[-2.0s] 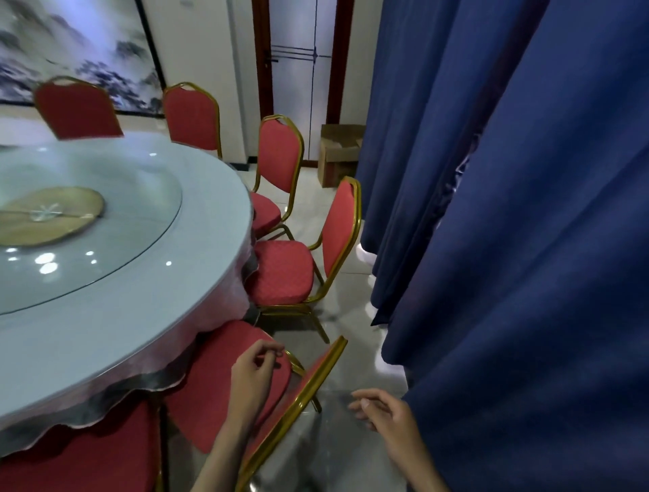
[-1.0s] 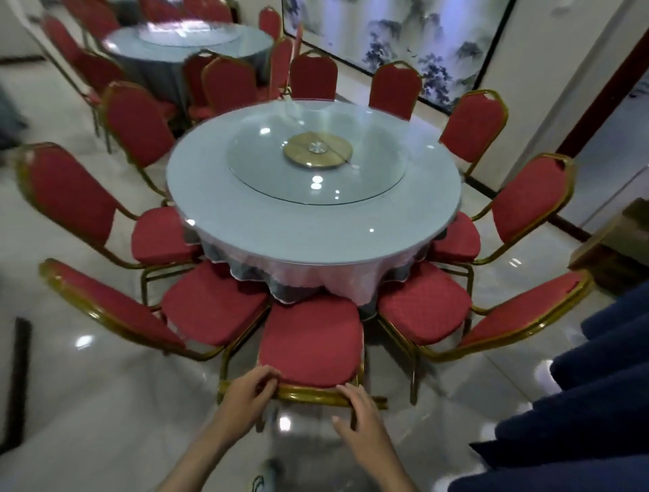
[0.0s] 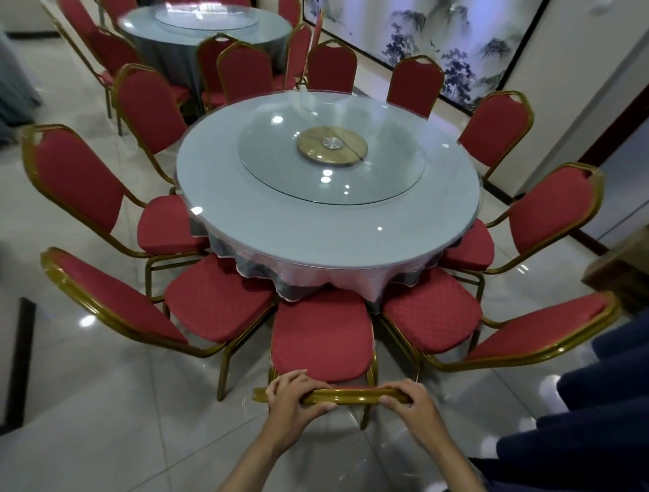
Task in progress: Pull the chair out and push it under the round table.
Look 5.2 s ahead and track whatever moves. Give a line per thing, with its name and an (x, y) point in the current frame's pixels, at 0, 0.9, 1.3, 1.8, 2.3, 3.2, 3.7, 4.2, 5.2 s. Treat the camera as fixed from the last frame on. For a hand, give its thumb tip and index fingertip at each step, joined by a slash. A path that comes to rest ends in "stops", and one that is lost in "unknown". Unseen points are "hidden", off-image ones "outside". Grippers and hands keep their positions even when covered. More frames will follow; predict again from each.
red banquet chair with gold frame: (322, 357) (322, 361) (324, 358) (355, 361) stops
red banquet chair with gold frame: (481, 324) (481, 324) (481, 324) (481, 324) (481, 324) (481, 324) (481, 324) (481, 324) (466, 323)
left hand: (336, 406)/(332, 388) (334, 408)/(334, 389) (337, 399)/(333, 393) (395, 361)/(399, 371) (525, 315)/(531, 324) (549, 235)/(556, 239) (540, 245)/(547, 247) (550, 261)/(555, 264) (548, 303)/(560, 316)
right hand: (379, 398)/(378, 389) (371, 411)/(379, 398) (370, 413)/(382, 398) (455, 375)/(449, 370) (594, 325)/(587, 321) (595, 229)/(588, 229) (580, 235)/(577, 235) (579, 265)/(574, 266) (587, 282)/(581, 290)

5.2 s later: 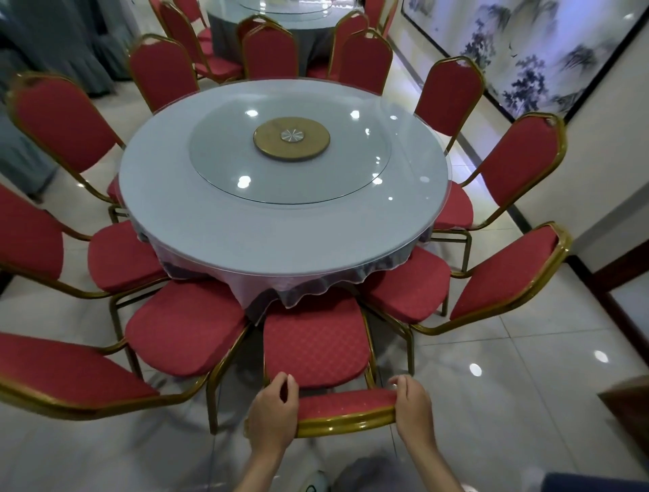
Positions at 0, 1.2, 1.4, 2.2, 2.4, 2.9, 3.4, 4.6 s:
red banquet chair with gold frame: (320, 370) (325, 358) (329, 355) (210, 416) stops
red banquet chair with gold frame: (461, 282) (461, 282) (461, 282) (461, 282) (461, 282) (461, 282) (461, 282) (443, 278)
left hand: (291, 378)/(291, 400) (301, 370)/(308, 392) (335, 348)/(341, 364) (574, 304)/(582, 319) (618, 285)/(627, 299) (635, 220)/(645, 230) (584, 180)/(594, 187) (552, 269)/(542, 250)
right hand: (402, 379)/(387, 385) (406, 381)/(395, 388) (420, 371)/(408, 374) outside outside outside/(648, 285) (612, 202)/(604, 201) (565, 237)/(547, 230)

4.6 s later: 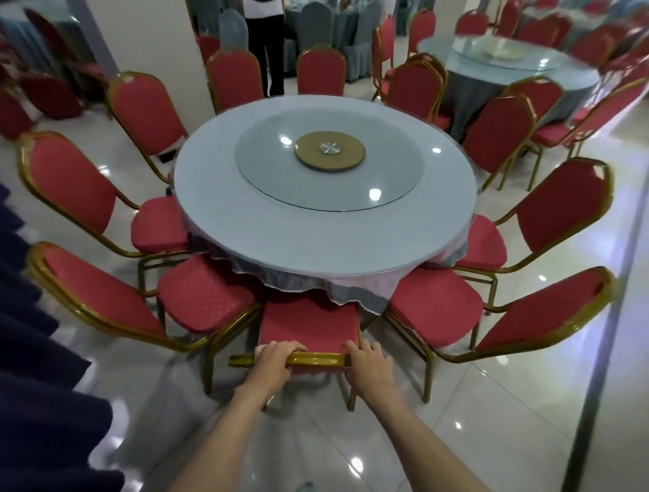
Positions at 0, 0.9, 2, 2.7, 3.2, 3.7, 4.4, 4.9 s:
red banquet chair with gold frame: (308, 337) (311, 352) (314, 358) (338, 362) stops
left hand: (284, 370)/(306, 351) (287, 398)/(303, 394) (322, 409)/(326, 396) (441, 388)/(450, 389) (556, 386)/(569, 392) (562, 301)/(577, 305) (528, 251)/(538, 249) (534, 264)/(539, 258)
right hand: (350, 369)/(346, 348) (346, 404)/(357, 390) (357, 410)/(360, 394) (492, 410)/(484, 403) outside (642, 339)/(633, 333) (577, 245)/(570, 242) (561, 227)/(557, 228)

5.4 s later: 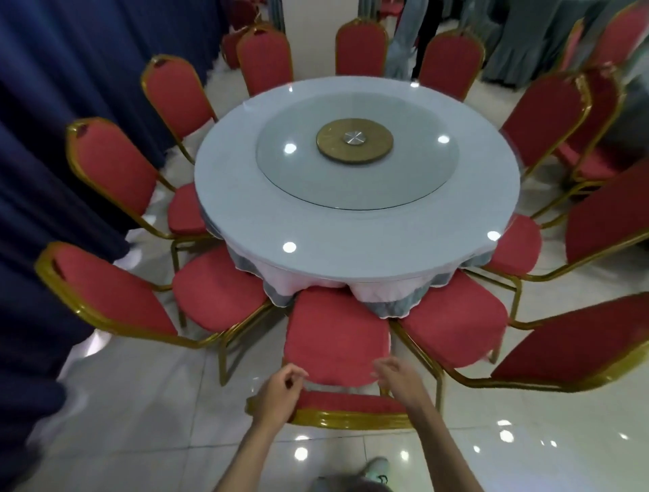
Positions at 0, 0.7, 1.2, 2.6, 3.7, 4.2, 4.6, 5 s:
red banquet chair with gold frame: (337, 363) (334, 363) (328, 368) (323, 369) stops
left hand: (304, 378)/(307, 382) (310, 399)/(302, 416) (306, 403)/(296, 424) (334, 348)/(336, 364) (598, 282)/(594, 292) (610, 246)/(614, 251) (609, 245)/(615, 248) (620, 254)/(628, 255)
right hand: (376, 363)/(369, 366) (380, 404)/(376, 391) (382, 413)/(377, 396) (442, 366)/(436, 359) outside outside outside/(648, 241) outside

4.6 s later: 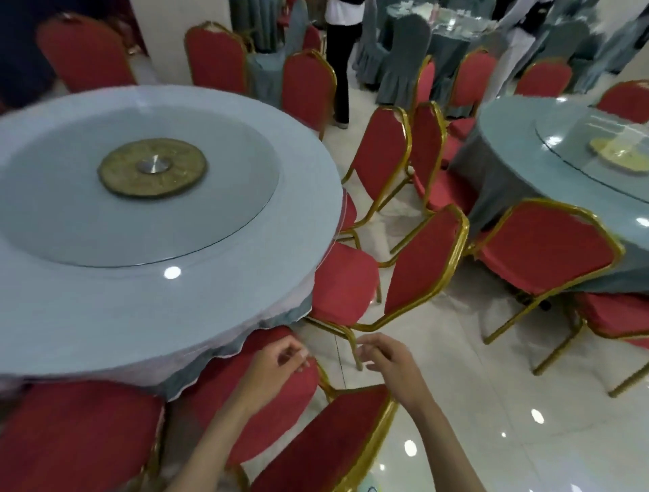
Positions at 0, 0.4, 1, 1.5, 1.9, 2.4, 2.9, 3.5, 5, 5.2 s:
red banquet chair with gold frame: (289, 421) (289, 421) (289, 421) (279, 413) (278, 414) (273, 406) (269, 399) (271, 401) (288, 392) (288, 392)
left hand: (305, 354)/(308, 361) (306, 373)/(314, 375) (308, 486)/(317, 486) outside outside (321, 488)/(302, 486) (313, 467)/(298, 476) (303, 463)/(317, 484) (464, 224)/(474, 229) (454, 212)/(462, 218)
right hand: (371, 346)/(357, 345) (378, 346)/(370, 352) (368, 437)/(369, 444) (373, 466)/(364, 439) (377, 466)/(364, 441) (365, 443)/(341, 430) (350, 424)/(341, 423) (383, 410)/(375, 416) (507, 228)/(501, 227) (487, 206)/(481, 208)

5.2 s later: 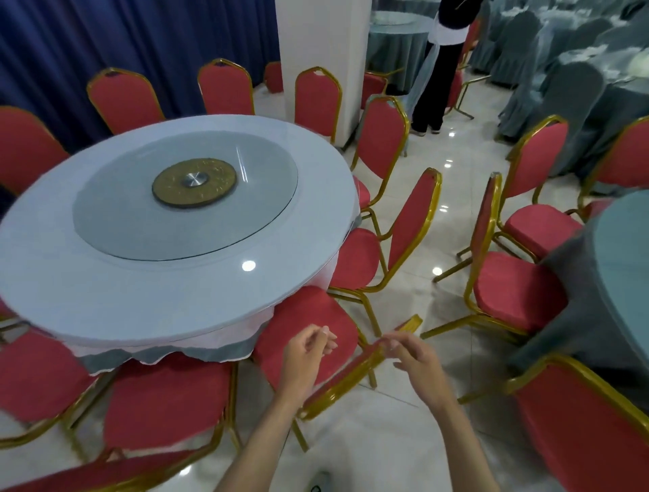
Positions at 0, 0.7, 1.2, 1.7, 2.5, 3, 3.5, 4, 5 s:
red banquet chair with gold frame: (330, 350) (330, 350) (327, 347) (321, 340) stops
left hand: (324, 328)/(334, 340) (338, 346)/(350, 351) (370, 355)/(359, 361) (363, 334)/(351, 347) (357, 295)/(364, 295) (396, 228)/(405, 224) (413, 198)/(416, 198) (391, 180)/(394, 180) (367, 164)/(370, 163)
right hand: (392, 340)/(381, 339) (394, 329)/(388, 331) (397, 333)/(385, 333) (387, 316)/(378, 319) (394, 276)/(391, 278) (425, 214)/(420, 214) (442, 176)/(437, 176) (418, 160)/(413, 161) (380, 148)/(378, 150)

